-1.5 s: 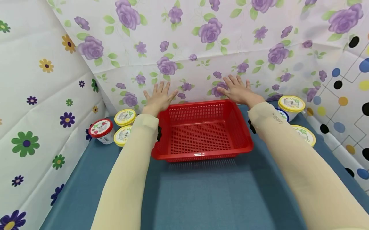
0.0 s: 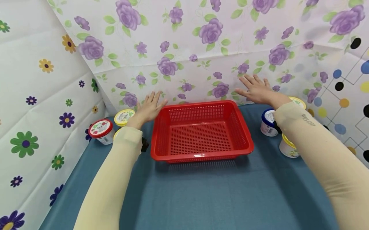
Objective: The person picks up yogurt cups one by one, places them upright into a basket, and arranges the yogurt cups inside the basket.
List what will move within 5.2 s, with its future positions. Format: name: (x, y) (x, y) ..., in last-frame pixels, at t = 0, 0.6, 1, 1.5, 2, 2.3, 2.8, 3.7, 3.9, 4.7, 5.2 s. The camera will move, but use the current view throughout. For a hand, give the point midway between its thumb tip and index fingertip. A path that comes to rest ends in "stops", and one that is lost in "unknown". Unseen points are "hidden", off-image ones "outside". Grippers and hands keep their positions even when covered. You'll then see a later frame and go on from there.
left hand: (162, 96) (160, 101) (157, 105) (155, 111) (154, 117) (153, 120) (152, 124) (153, 126) stops
right hand: (234, 84) (239, 84) (243, 84) unknown

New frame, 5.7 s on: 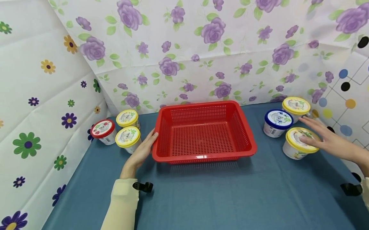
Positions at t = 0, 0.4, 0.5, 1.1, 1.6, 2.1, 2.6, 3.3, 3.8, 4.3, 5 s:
right hand: (293, 127) (294, 129) (294, 129) (294, 133) (294, 137) (292, 140) (292, 139) (292, 138) (292, 139) (293, 138) (297, 138)

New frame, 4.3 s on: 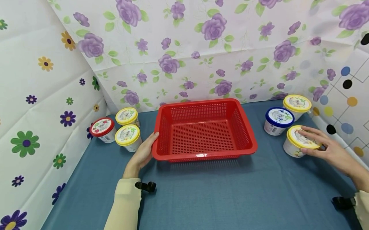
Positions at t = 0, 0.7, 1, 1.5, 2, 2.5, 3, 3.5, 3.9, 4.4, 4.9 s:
yogurt cup with yellow lid: (301, 141) (306, 141) (307, 138) (304, 131) (296, 124) (296, 124) (290, 117) (285, 112) (277, 104) (257, 94) (234, 90)
right hand: (293, 137) (298, 136) (299, 133) (297, 127) (291, 120) (291, 121) (283, 115) (280, 111) (272, 103) (252, 93) (229, 90)

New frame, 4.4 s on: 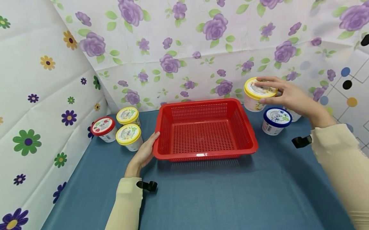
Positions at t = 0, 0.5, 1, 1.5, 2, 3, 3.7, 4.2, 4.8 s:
yogurt cup with yellow lid: (258, 94) (235, 90) (217, 94) (202, 99) (195, 105) (185, 113) (180, 121) (180, 124) (178, 123)
right hand: (253, 93) (230, 90) (212, 92) (198, 97) (189, 103) (181, 112) (176, 120) (176, 124) (174, 123)

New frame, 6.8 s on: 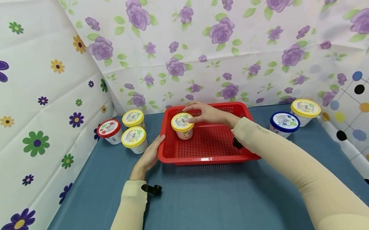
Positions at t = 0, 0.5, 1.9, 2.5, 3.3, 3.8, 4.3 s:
right hand: (184, 116) (194, 110) (222, 103) (242, 103) (262, 104) (273, 104) (279, 110)

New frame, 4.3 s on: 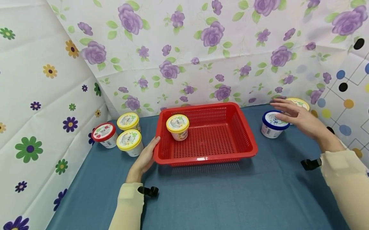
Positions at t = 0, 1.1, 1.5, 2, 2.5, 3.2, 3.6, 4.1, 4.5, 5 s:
right hand: (269, 109) (280, 119) (280, 120) (278, 123) (275, 124) (274, 124) (273, 125) (272, 124) (271, 123) (270, 122)

